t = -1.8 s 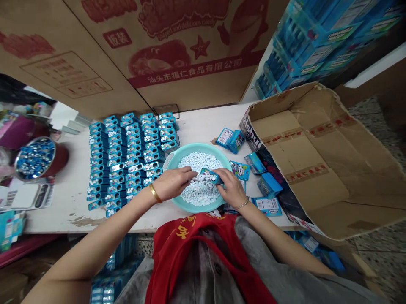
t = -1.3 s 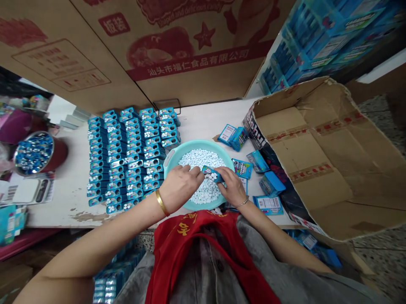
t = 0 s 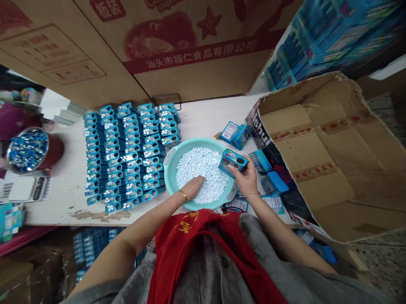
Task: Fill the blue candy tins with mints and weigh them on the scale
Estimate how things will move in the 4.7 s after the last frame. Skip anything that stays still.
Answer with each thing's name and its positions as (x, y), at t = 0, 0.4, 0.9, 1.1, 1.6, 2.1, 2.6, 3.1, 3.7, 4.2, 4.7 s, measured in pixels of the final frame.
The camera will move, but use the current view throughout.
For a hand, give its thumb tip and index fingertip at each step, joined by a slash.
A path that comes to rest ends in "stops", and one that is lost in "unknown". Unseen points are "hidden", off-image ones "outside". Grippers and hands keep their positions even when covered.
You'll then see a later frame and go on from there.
narrow metal scoop: (207, 180) (208, 182) (210, 176) (214, 178) (202, 170) (208, 186) (210, 176) (197, 157) (208, 184) (202, 175) (209, 172)
blue candy tin: (233, 162) (238, 166) (216, 176) (215, 176) (229, 165) (236, 166) (217, 175) (219, 172) (226, 165) (220, 171) (219, 174)
left hand: (199, 186)/(205, 182) (199, 188)/(202, 180) (195, 185)/(203, 179) (199, 185)/(204, 184) (194, 176)/(200, 174) (200, 193)/(203, 185) (196, 182)/(202, 180) (186, 167)/(192, 161) (200, 192)/(207, 186) (192, 184)/(200, 176) (194, 177)/(200, 173)
right hand: (230, 167)/(239, 158) (234, 171)/(241, 161) (222, 181)/(216, 170) (222, 181)/(216, 170) (227, 172)/(233, 162) (231, 171)/(238, 161) (222, 180)/(217, 169) (223, 178)/(220, 167) (224, 172)/(230, 161) (224, 177)/(220, 166) (219, 178)/(218, 168)

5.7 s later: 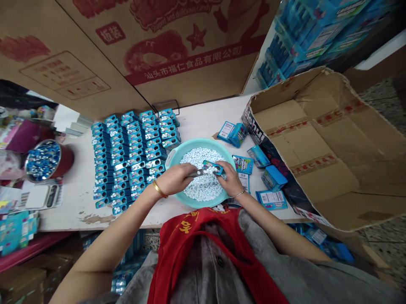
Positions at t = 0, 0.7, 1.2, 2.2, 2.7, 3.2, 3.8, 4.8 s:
narrow metal scoop: (201, 172) (183, 201) (141, 211) (182, 172) (176, 171) (198, 157) (209, 169) (206, 171)
blue candy tin: (214, 169) (178, 212) (152, 202) (153, 193) stops
blue candy tin: (244, 182) (244, 182) (244, 182) (244, 182) (244, 182) (244, 193) (245, 212) (220, 167)
left hand: (194, 179)/(199, 175) (179, 216)/(178, 205) (139, 220)/(136, 212) (179, 181)/(171, 180) (177, 176)/(171, 169) (191, 169)/(196, 162) (208, 179)/(211, 169) (198, 178)/(202, 171)
right hand: (219, 174)/(215, 164) (191, 212)/(188, 191) (201, 198)/(201, 190) (228, 153)/(229, 156) (242, 162)/(240, 160) unknown

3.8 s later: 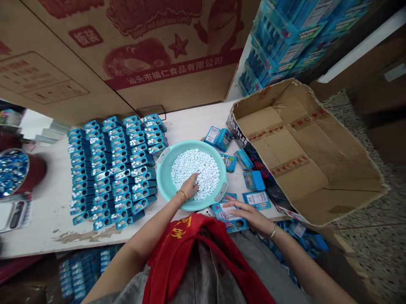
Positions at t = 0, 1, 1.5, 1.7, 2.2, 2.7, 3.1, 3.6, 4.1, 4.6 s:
narrow metal scoop: (197, 176) (193, 180) (201, 178) (197, 176) (194, 173) (196, 179) (203, 177) (182, 165) (197, 184) (197, 176)
blue candy tin: (233, 217) (209, 173) (205, 176) (207, 176) (220, 168) (219, 169) (206, 174) (210, 173) (219, 166) (209, 172)
left hand: (197, 186)/(199, 175) (185, 188)/(189, 179) (187, 184)/(191, 182) (184, 177)/(185, 176) (191, 180)/(194, 178) (188, 186)/(189, 181) (190, 180)/(192, 181) (173, 171)/(178, 170) (192, 194)/(196, 189) (182, 185)/(188, 181)
right hand: (232, 211)/(225, 207) (216, 179)/(214, 170) (213, 182)/(209, 173) (214, 181)/(210, 172) (218, 175)/(223, 164) (222, 176)/(223, 166) (214, 181)/(209, 171) (214, 179)/(213, 169) (216, 174)/(222, 163) (217, 178)/(214, 168)

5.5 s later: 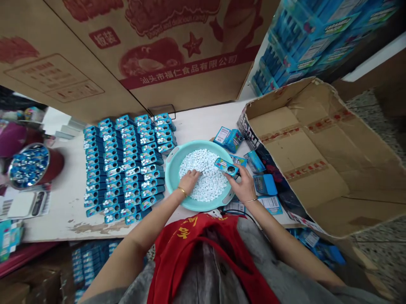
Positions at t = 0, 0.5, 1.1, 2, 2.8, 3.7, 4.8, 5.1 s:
narrow metal scoop: (202, 172) (205, 184) (213, 183) (152, 149) (173, 168) (193, 196) (222, 167) (226, 181)
teal basin of mints: (200, 176) (200, 176) (200, 176) (199, 179) (201, 179) (226, 172) stops
blue candy tin: (227, 168) (231, 168) (213, 178) (159, 154) (151, 166) stops
blue candy tin: (235, 208) (235, 208) (235, 208) (235, 208) (235, 208) (237, 207) (259, 185) (262, 184)
empty open cardboard box: (318, 156) (318, 156) (318, 156) (318, 156) (327, 149) (348, 152) stops
left hand: (195, 178)/(199, 177) (196, 191)/(200, 185) (202, 188)/(202, 190) (154, 158)/(150, 156) (174, 173)/(170, 176) (195, 200)/(189, 203) (216, 170)/(220, 170) (213, 188)/(223, 184)
right hand: (226, 175)/(231, 165) (229, 175)/(234, 165) (220, 185)/(216, 175) (229, 171)/(229, 166) (284, 157)/(276, 151) (235, 212)/(239, 200) (268, 181)/(266, 176) (268, 183)/(268, 176)

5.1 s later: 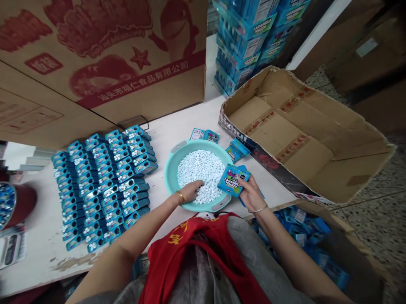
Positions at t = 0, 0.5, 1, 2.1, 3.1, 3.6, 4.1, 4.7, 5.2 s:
narrow metal scoop: (206, 183) (199, 176) (208, 178) (205, 183) (193, 163) (206, 185) (202, 175) (207, 173) (193, 160)
blue candy tin: (233, 180) (217, 174) (211, 176) (226, 167) (218, 170) (223, 164) (212, 171) (209, 173) (217, 169)
left hand: (195, 192)/(204, 187) (185, 182)/(191, 178) (199, 181)/(202, 183) (192, 190)/(198, 184) (186, 165)/(189, 164) (197, 194)/(205, 189) (187, 181)/(196, 178) (198, 178)/(198, 178) (185, 164)/(189, 162)
right hand: (238, 178)/(238, 171) (220, 181)/(217, 171) (214, 183)/(209, 171) (224, 175)/(230, 165) (219, 176)/(220, 166) (221, 171)/(227, 162) (217, 179)/(215, 169) (216, 180)/(211, 169) (218, 175)/(220, 165)

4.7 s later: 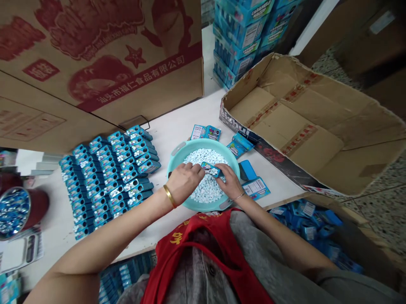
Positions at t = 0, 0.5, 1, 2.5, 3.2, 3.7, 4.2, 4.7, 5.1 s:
narrow metal scoop: (209, 171) (195, 158) (209, 183) (207, 183) (206, 176) (147, 174) (150, 168) (205, 172) (192, 158)
blue candy tin: (212, 170) (219, 164) (220, 160) (218, 166) (211, 181) (156, 176) (153, 173) (151, 175) (151, 175)
blue candy tin: (247, 171) (247, 171) (247, 171) (247, 171) (247, 171) (245, 168) (250, 170) (224, 187) (230, 176)
left hand: (199, 176)/(200, 176) (187, 162)/(191, 160) (199, 190)/(204, 184) (196, 189)/(201, 183) (194, 187)/(199, 172) (152, 182)/(147, 178) (152, 175)/(146, 169) (220, 190)/(213, 178) (190, 166)/(191, 163)
right hand: (219, 177)/(213, 166) (221, 171)/(222, 161) (221, 168)/(225, 158) (221, 172)/(222, 162) (212, 184)/(209, 173) (238, 168)/(250, 153) (263, 165)/(258, 162) (245, 177)/(235, 175) (233, 177)/(230, 169)

